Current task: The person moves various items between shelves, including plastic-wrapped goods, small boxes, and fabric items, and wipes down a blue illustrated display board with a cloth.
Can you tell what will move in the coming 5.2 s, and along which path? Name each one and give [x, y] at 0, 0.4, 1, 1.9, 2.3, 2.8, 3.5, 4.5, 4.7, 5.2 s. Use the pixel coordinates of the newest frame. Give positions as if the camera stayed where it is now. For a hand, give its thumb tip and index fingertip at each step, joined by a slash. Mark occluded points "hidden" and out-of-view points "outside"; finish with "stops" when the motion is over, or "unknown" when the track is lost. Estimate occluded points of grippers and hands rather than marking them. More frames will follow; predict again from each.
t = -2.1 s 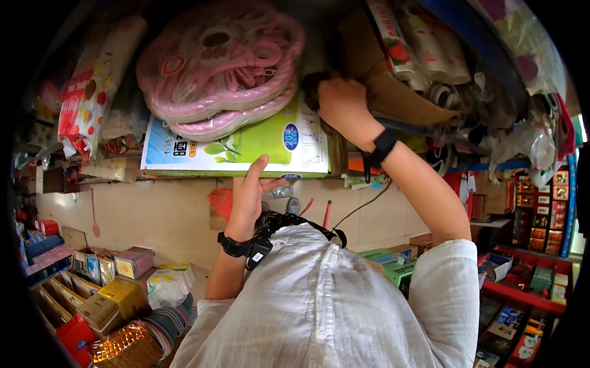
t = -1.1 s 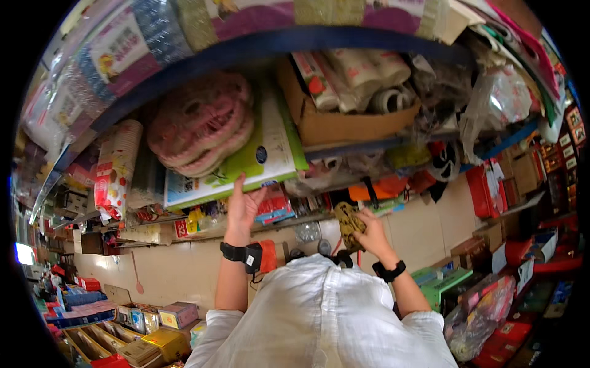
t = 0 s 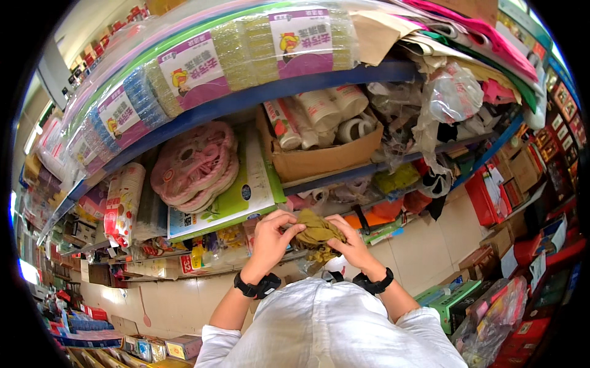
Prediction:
olive-yellow cleaning cloth: [316, 233] [332, 231] [352, 217] [355, 202] [322, 184] [260, 151] [262, 174] [382, 149] [393, 136] [380, 145]
left hand: [301, 228]/[295, 224] [322, 216]/[311, 221] [352, 220]/[338, 215] [260, 168]/[252, 153] [209, 135]/[199, 104] [198, 129]/[198, 115] [193, 123]/[195, 112] [193, 121]/[193, 108] [194, 115]/[191, 106] [198, 115]/[195, 103]
right hand: [326, 243]/[322, 225] [352, 229]/[346, 216] [363, 216]/[361, 217] [366, 211]/[373, 200] [324, 194]/[328, 188] [231, 130]/[222, 124] [245, 110]/[234, 99] [415, 83]/[406, 70] [413, 83]/[406, 70] [377, 74]/[373, 65]

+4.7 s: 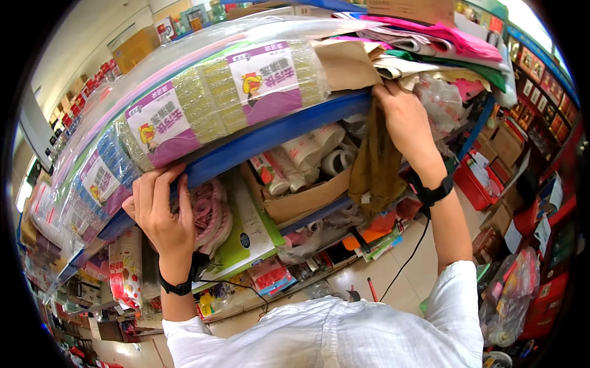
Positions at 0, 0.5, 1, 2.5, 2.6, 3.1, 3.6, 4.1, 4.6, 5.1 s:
olive-yellow cleaning cloth: [376, 161] [366, 175] [377, 163] [333, 176] [339, 173] [375, 171] [351, 254] [358, 265] [338, 278] [322, 290]
left hand: [182, 179]/[178, 171] [185, 178]/[181, 167] [183, 182]/[179, 170] [186, 190]/[176, 177] [186, 192]/[177, 177] [241, 214]/[224, 187] [327, 257]/[325, 247] [326, 283]/[335, 270] [339, 291]/[337, 269] [307, 285]/[311, 279]
right hand: [387, 104]/[378, 92] [351, 104]/[346, 96] [388, 93]/[382, 82] [340, 111]/[344, 102] [353, 107]/[357, 98] [382, 127]/[386, 119] [379, 229]/[382, 218] [376, 252]/[373, 238] [343, 282]/[342, 256] [324, 288]/[318, 266]

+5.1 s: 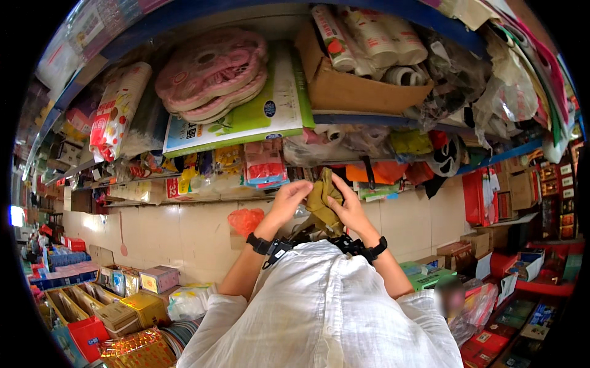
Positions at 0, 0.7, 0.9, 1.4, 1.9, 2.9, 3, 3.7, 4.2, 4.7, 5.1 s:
olive-yellow cleaning cloth: [323, 200] [383, 206] [388, 210] [348, 182] [320, 150] [308, 154] [303, 153] [283, 156] [309, 154] [303, 150] [276, 157]
flat green, white and blue illustrated box: [240, 115] [234, 115] [229, 104] [235, 104] [232, 105] [232, 102] [231, 100] [231, 105] [234, 105] [234, 104] [227, 96]
left hand: [309, 187]/[315, 184] [287, 142]/[269, 136] [281, 128]/[263, 122] [271, 140]/[261, 127] [268, 134]/[260, 124] [267, 137]/[263, 122] [268, 137]/[264, 121] [260, 140]/[257, 128] [256, 143]/[252, 132] [263, 139]/[256, 130] [263, 121]/[256, 111]
right hand: [326, 199]/[330, 173] [385, 198]/[389, 182] [387, 203]/[391, 185] [349, 176]/[351, 155] [324, 151]/[322, 130] [309, 141]/[319, 117] [303, 143]/[310, 118] [281, 132]/[278, 127] [312, 132]/[307, 126] [306, 130]/[304, 121] [269, 133]/[269, 124]

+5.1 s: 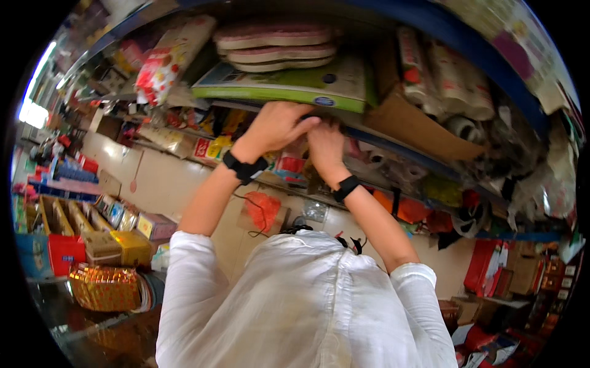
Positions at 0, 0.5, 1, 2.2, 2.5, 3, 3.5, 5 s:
olive-yellow cleaning cloth: [313, 158] [284, 144] [256, 131] [249, 139] [264, 133] [330, 183] [384, 204] [417, 200]
flat green, white and blue illustrated box: [288, 83] [286, 84] [283, 86] [283, 81] [286, 82] [291, 100] stops
left hand: [316, 121]/[312, 108] [327, 126]/[320, 110] [333, 129]/[322, 110] [332, 128]/[320, 112] [336, 128]/[325, 116] [324, 143]/[316, 138] [325, 147]/[319, 144] [389, 168]/[392, 143]
right hand: [315, 133]/[318, 124] [287, 132]/[288, 125] [263, 113]/[262, 109] [253, 114]/[248, 109] [281, 113]/[277, 105] [370, 174]/[367, 167] [436, 212]/[425, 195] [446, 202]/[435, 180]

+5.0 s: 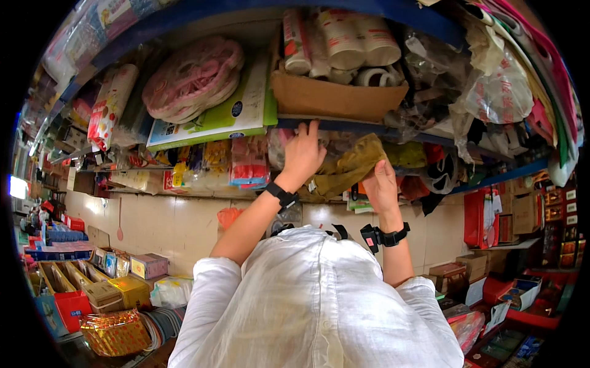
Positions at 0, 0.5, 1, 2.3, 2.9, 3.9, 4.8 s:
olive-yellow cleaning cloth: [350, 167] [333, 160] [325, 159] [351, 158] [365, 165] [310, 192] [336, 206]
left hand: [321, 146]/[315, 122] [318, 146]/[311, 121] [316, 146]/[309, 123] [292, 172]/[285, 152] [312, 188]/[313, 169] [304, 178]/[301, 179] [343, 196]/[340, 192]
right hand: [382, 161]/[366, 142] [348, 126]/[346, 115] [325, 131]/[321, 121] [376, 130]/[376, 125] [388, 156]/[395, 151] [296, 148]/[288, 133] [350, 196]/[347, 196]

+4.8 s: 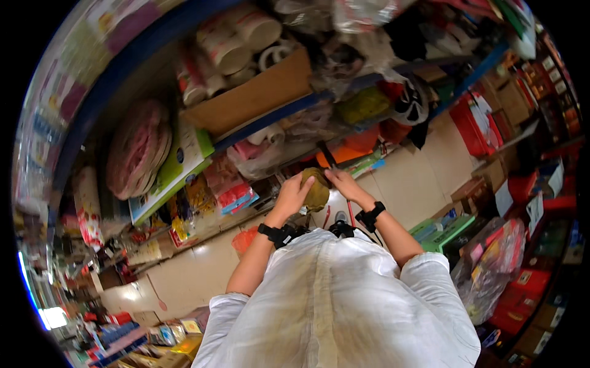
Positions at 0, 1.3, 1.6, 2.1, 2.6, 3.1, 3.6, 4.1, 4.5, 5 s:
olive-yellow cleaning cloth: [314, 189] [435, 176] [447, 151] [450, 124] [454, 106] [409, 62] [392, 70] [401, 69] [425, 71] [442, 70]
left hand: [312, 178]/[310, 175] [407, 117]/[402, 115] [409, 94]/[406, 82] [405, 94]/[399, 71] [407, 94]/[399, 75] [405, 99]/[395, 80] [407, 99]/[403, 80] [402, 100]/[389, 89] [398, 100]/[388, 90] [405, 102]/[397, 90]
right hand: [323, 174]/[323, 174] [437, 178]/[437, 170] [452, 156]/[447, 148] [460, 131]/[452, 116] [463, 98]/[448, 93] [413, 63]/[403, 57] [404, 70]/[393, 70] [414, 69]/[405, 70] [432, 64]/[423, 64] [450, 66]/[446, 64]

